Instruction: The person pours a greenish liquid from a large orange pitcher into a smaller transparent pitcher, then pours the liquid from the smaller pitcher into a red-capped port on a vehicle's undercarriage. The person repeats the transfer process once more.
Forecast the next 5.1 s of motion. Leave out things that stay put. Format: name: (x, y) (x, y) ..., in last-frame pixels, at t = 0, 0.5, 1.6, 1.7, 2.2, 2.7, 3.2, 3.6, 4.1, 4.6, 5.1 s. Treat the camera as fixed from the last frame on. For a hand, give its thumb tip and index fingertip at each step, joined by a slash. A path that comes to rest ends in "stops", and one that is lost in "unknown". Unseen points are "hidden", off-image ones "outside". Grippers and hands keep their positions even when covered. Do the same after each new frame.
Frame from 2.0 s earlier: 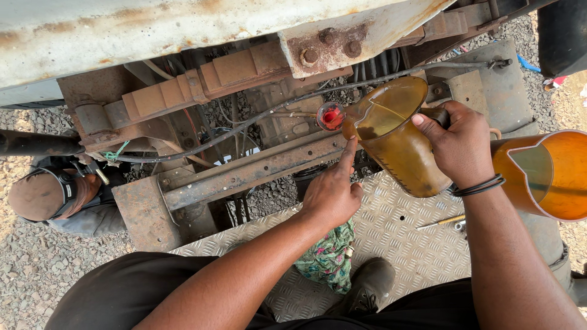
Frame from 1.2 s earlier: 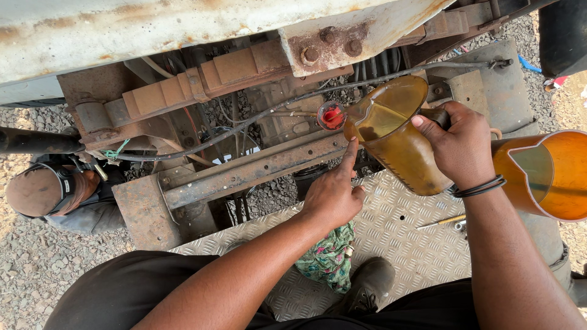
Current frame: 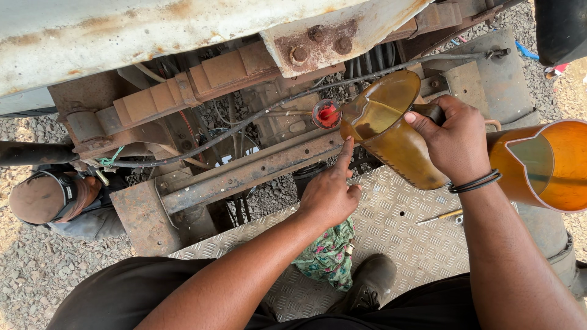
right hand: (405, 119)/(431, 122) (405, 118)/(432, 122) (404, 118)/(432, 121) (404, 119)/(431, 120) (404, 119)/(433, 122) (405, 117)/(431, 117) stops

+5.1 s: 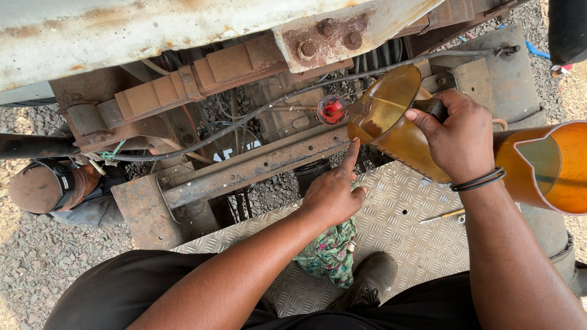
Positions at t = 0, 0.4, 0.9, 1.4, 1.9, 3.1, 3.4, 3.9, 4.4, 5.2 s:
small translucent amber pitcher: (401, 124) (402, 124) (403, 123) (403, 121) (405, 120) (408, 117) (409, 115) (413, 112) (414, 110) (413, 107)
right hand: (406, 116)/(435, 113) (406, 116)/(435, 109) (407, 115)/(436, 106) (405, 115)/(434, 107) (404, 117)/(433, 105) (402, 114)/(430, 101) (400, 114)/(429, 100) (396, 114)/(423, 99) (393, 110)/(421, 93) (388, 110)/(413, 92)

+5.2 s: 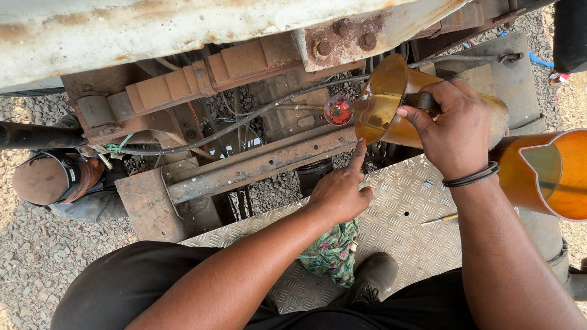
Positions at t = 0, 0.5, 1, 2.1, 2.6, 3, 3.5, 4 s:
left hand: (370, 191)/(354, 137) (369, 191)/(352, 138) (369, 192)/(351, 138) (364, 192)/(345, 143) stops
right hand: (398, 113)/(424, 97) (389, 113)/(413, 97) (384, 114)/(407, 97) (370, 117)/(389, 101) (365, 118)/(386, 103) (363, 117)/(383, 104) stops

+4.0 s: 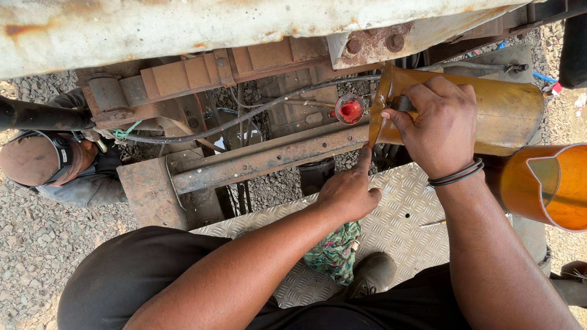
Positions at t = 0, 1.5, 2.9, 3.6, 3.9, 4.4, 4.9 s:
small translucent amber pitcher: (452, 112) (451, 110) (411, 149) (441, 190) (436, 202) (427, 200) (432, 202)
large orange pitcher: (546, 185) (546, 185) (546, 185) (546, 185) (546, 185) (492, 187) (497, 187)
left hand: (378, 193)/(358, 141) (380, 190)/(356, 141) (381, 182)/(373, 146) (404, 207)/(405, 188) (405, 212)/(405, 197) stops
right hand: (382, 116)/(407, 106) (381, 115)/(403, 98) (434, 160)/(441, 154) (449, 237)/(450, 235) outside (534, 220)/(536, 211) (557, 208)/(554, 189)

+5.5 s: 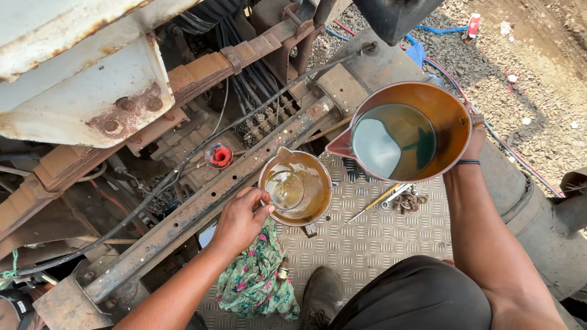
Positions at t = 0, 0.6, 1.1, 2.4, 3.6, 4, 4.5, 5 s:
large orange pitcher: (405, 133) (402, 151) (400, 159) (405, 165) (408, 165) (407, 158) stops
right hand: (471, 103)/(458, 110) (479, 99)/(473, 130) (480, 103)/(477, 134) (505, 103)/(504, 140) (519, 105)/(519, 133) (525, 91)/(526, 125) (527, 86)/(528, 120) (523, 98)/(523, 125)

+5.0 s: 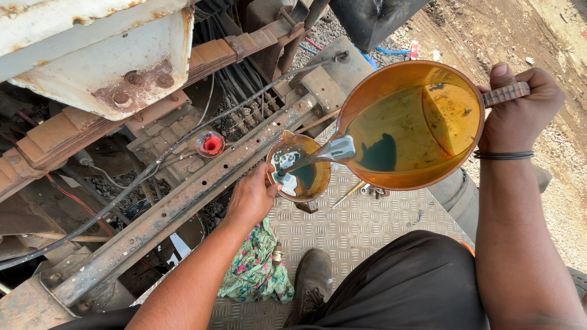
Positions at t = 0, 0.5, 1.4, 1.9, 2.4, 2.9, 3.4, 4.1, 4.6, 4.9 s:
large orange pitcher: (408, 126) (391, 126) (381, 142) (389, 135) (391, 131) (389, 122) (389, 134) (389, 129) (405, 117) (405, 117)
left hand: (280, 186)/(270, 169) (279, 186)/(269, 170) (279, 182)/(270, 167) (280, 183)/(270, 168) (277, 184)/(268, 169) (278, 187)/(268, 171) (281, 186)/(270, 169) (270, 173)/(263, 170) (272, 174)/(261, 177) (272, 182)/(265, 185)
right hand: (501, 72)/(501, 95) (465, 78)/(465, 105) (432, 104)/(425, 119) (447, 106)/(438, 120) (445, 127)/(438, 125) (429, 132)/(425, 128) (419, 148)/(422, 147) (425, 150)/(432, 137) (474, 96)/(468, 89) (327, 176)/(334, 153)

